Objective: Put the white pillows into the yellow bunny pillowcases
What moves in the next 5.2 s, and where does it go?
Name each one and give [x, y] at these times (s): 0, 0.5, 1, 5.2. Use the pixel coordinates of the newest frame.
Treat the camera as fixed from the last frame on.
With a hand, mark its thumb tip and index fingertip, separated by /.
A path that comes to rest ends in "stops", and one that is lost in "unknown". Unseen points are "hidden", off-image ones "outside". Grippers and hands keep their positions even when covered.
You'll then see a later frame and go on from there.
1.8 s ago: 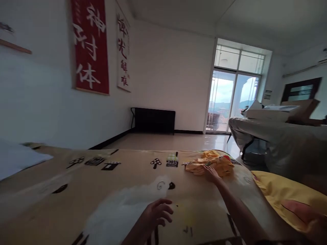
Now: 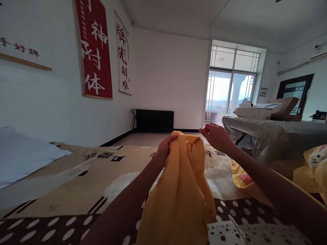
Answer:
yellow bunny pillowcase: [180, 187] [175, 157] [162, 159] [135, 149]
left hand: [179, 137]/[186, 141] [151, 132]/[153, 132] [138, 129]/[139, 133] unknown
right hand: [198, 134]/[202, 139] [221, 118]/[221, 117] unknown

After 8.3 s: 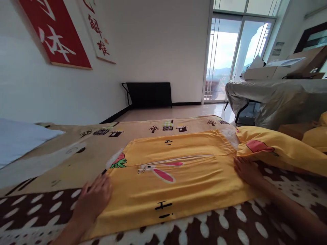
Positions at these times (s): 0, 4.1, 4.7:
white pillow: hidden [193, 107] [213, 89]
left hand: [114, 187]/[118, 175] [147, 125]/[152, 129] [122, 108]/[108, 101]
right hand: [234, 166]/[230, 160] [232, 65]/[235, 56] [216, 40]/[209, 36]

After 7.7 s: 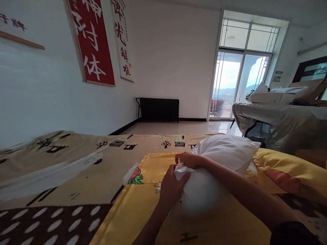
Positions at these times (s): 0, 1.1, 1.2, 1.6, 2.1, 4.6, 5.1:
yellow bunny pillowcase: [179, 221] [179, 221] [179, 221] [179, 221] [179, 221] [190, 202] [166, 212]
white pillow: [215, 170] [207, 167] [208, 167] [232, 136] [282, 117] [238, 161] [237, 166]
left hand: [189, 174]/[181, 171] [171, 166]/[162, 175] [172, 164]/[167, 171] [195, 192]/[196, 187] [198, 201]/[199, 188] [173, 196]/[175, 202] [180, 166]/[178, 164]
right hand: [182, 166]/[176, 164] [174, 183]/[178, 174] [178, 184]/[184, 173] [231, 119]/[244, 127] [244, 103]/[264, 106] [190, 172]/[189, 170] [186, 184]/[184, 183]

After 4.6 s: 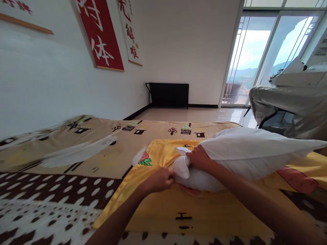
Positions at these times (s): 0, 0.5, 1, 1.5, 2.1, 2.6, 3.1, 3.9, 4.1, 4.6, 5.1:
yellow bunny pillowcase: [179, 197] [162, 195] [173, 195] [175, 197] [178, 198] [180, 199] [178, 204] [159, 162] [163, 159] [168, 154] [183, 201]
white pillow: [243, 155] [241, 160] [226, 154] [223, 152] [233, 153] [241, 155] [243, 165] [246, 179] [244, 178] [242, 182] [255, 168]
left hand: [172, 181]/[174, 186] [183, 153]/[181, 151] [172, 148]/[174, 149] [165, 154]/[163, 157] [169, 159]/[169, 157] [177, 152]/[174, 152] [173, 156]/[170, 160] [184, 141]/[184, 138] [197, 137]/[198, 134] [171, 162]/[171, 162] [175, 151]/[175, 148]
right hand: [190, 160]/[189, 158] [185, 171]/[184, 170] [183, 162]/[184, 163] [181, 162]/[181, 162] [186, 155]/[186, 155] [185, 157]/[185, 159] [176, 173]/[173, 165] [200, 159]/[196, 157] [196, 158]/[194, 156] [204, 152]/[205, 149] [205, 164]/[189, 154]

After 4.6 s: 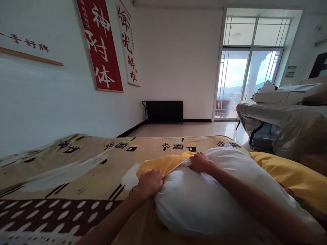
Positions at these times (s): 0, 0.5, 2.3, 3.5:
yellow bunny pillowcase: [156, 169] [167, 215] [152, 184] [148, 172]
white pillow: [225, 194] [233, 179] [226, 189] [221, 192]
left hand: [159, 178]/[159, 178] [162, 166]/[163, 164] [168, 197]/[165, 184] [192, 150]/[194, 148]
right hand: [190, 166]/[192, 163] [190, 177]/[176, 169] [180, 208]/[172, 204] [199, 154]/[200, 153]

